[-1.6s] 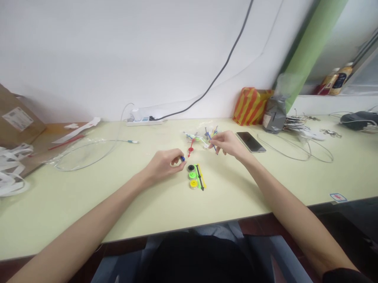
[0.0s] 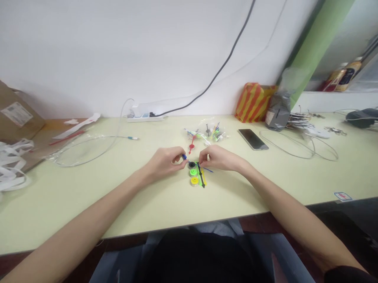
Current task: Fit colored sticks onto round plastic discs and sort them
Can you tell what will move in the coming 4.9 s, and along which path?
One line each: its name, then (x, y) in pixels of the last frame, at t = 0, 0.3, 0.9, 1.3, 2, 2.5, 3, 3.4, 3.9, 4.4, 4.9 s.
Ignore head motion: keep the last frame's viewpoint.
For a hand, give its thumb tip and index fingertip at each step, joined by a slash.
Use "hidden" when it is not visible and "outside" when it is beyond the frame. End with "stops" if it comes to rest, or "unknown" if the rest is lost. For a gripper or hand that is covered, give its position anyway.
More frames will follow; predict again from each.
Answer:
blue arrow stick: (206, 168) (207, 168) (205, 167) (206, 171) (202, 176) (200, 178) (199, 175) stops
blue round disc: (184, 156) (184, 157) (184, 157) (184, 157) (184, 157) (185, 158) (191, 157) (190, 156) (190, 157) (192, 156) (210, 164)
left hand: (186, 161)/(184, 161) (185, 161)/(183, 161) (186, 161)/(184, 161) (186, 161)/(183, 161) (185, 161)/(183, 161) (186, 162)/(184, 162) (190, 162)/(193, 153) (192, 163)/(193, 149) (192, 163)/(192, 151) (194, 163)/(190, 150) (197, 170)/(207, 167)
right hand: (202, 166)/(201, 167) (202, 167)/(205, 169) (212, 162)/(213, 165) (208, 167)/(206, 168) (200, 172)/(198, 174) (200, 174)/(198, 175) (191, 154)/(192, 158) (192, 159)/(190, 157) (190, 158)/(191, 158) (194, 155)/(193, 155) (212, 164)/(212, 164)

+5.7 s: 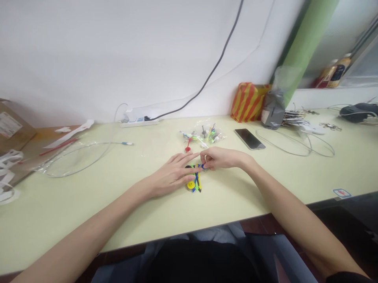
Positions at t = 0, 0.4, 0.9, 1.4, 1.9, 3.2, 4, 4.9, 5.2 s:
red arrow stick: (188, 145) (188, 145) (188, 145) (188, 145) (188, 145) (188, 158) (188, 153) (206, 156) (206, 159)
red round disc: (188, 149) (188, 149) (188, 149) (188, 149) (188, 149) (188, 163) (186, 166) stops
left hand: (194, 178)/(205, 172) (194, 177)/(204, 169) (191, 176)/(201, 168) (186, 166)/(194, 159) (178, 159)/(185, 152) (190, 167)/(186, 165) (186, 168)/(182, 171) stops
right hand: (206, 168)/(206, 167) (206, 168)/(206, 167) (205, 166)/(203, 166) (205, 169)/(202, 168) (195, 154)/(188, 154) (184, 161)/(191, 162) (186, 158)/(193, 160) (210, 150)/(203, 153) (210, 154)/(208, 157)

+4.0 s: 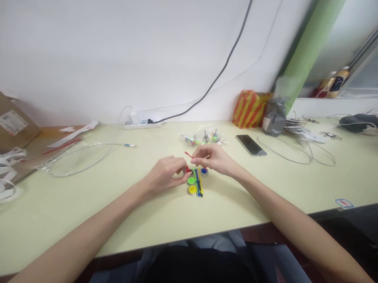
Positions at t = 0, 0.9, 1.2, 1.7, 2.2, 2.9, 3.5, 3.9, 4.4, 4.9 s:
red arrow stick: (191, 156) (208, 161) (208, 163) (201, 170) (200, 185) stops
red round disc: (188, 170) (187, 169) (187, 169) (187, 170) (188, 169) (189, 170) (196, 166) (212, 177) (211, 178) (207, 176)
left hand: (188, 172)/(184, 174) (188, 171)/(183, 174) (188, 172)/(183, 174) (188, 172)/(184, 174) (188, 172)/(183, 175) (190, 174)/(185, 173) (191, 172)/(188, 163) (185, 162)/(189, 160) stops
right hand: (189, 162)/(196, 164) (211, 154)/(205, 157) (211, 159)/(210, 162) (200, 166)/(199, 169) (200, 178)/(196, 182) (197, 165)/(195, 168) (199, 170)/(198, 170) (217, 180)/(213, 181) (214, 181)/(213, 179) (209, 178)/(213, 177)

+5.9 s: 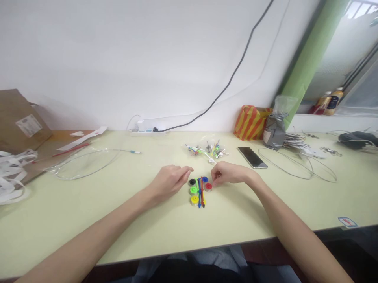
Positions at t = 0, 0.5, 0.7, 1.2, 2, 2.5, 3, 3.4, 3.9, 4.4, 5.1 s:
white arrow stick: (207, 156) (207, 156) (207, 156) (209, 156) (196, 168) (201, 175) (202, 162) (211, 166) (208, 162) (209, 159) (203, 160)
white round disc: (210, 160) (210, 160) (210, 160) (211, 159) (193, 174) (193, 176) (191, 177) (187, 172) stops
left hand: (188, 173)/(192, 173) (188, 173)/(193, 173) (188, 174)/(192, 175) (189, 174)/(193, 175) (194, 176)/(190, 176) (193, 179)/(192, 180) (193, 180)/(189, 180) (189, 176)/(185, 175) stops
right hand: (214, 188)/(216, 187) (215, 184)/(217, 181) (218, 162)/(215, 159) (213, 160)/(212, 161) (193, 173)/(198, 176) (196, 172)/(200, 177) (199, 166)/(204, 164) (205, 166)/(205, 169) (208, 162)/(201, 162) (207, 161)/(203, 164) (207, 165)/(196, 167)

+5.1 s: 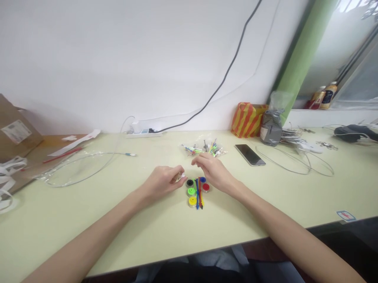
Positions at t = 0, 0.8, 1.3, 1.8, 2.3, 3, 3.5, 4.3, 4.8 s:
white arrow stick: (199, 160) (200, 162) (205, 159) (197, 156) (203, 168) (200, 185) (198, 196) (197, 193) (197, 193)
white round disc: (182, 175) (184, 176) (184, 176) (184, 175) (184, 175) (184, 176) (184, 177) (186, 176) (192, 175)
left hand: (184, 178)/(181, 179) (185, 179)/(181, 181) (186, 179)/(182, 180) (186, 179)/(183, 179) (186, 179)/(183, 179) (186, 180)/(183, 180) (186, 180)/(183, 180) (191, 185)/(184, 182) (194, 187)/(187, 174)
right hand: (204, 165)/(193, 167) (202, 164)/(194, 167) (203, 161)/(199, 162) (200, 161)/(204, 161) (197, 171)/(198, 172) (194, 178)/(199, 180) (192, 191)/(196, 188) (188, 176)/(191, 180) (195, 177)/(196, 177)

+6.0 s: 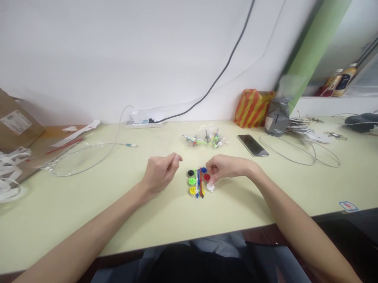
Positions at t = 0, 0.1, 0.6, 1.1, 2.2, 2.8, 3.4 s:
left hand: (177, 158)/(181, 164) (177, 158)/(181, 164) (177, 158)/(181, 164) (177, 159)/(181, 165) (178, 159)/(181, 166) (172, 156)/(176, 152) (168, 158)/(165, 150)
right hand: (208, 185)/(216, 179) (209, 171)/(215, 175) (215, 170)/(205, 172) (215, 187)/(210, 172) (210, 179)/(211, 173) (208, 154)/(196, 143) (196, 153)/(190, 150)

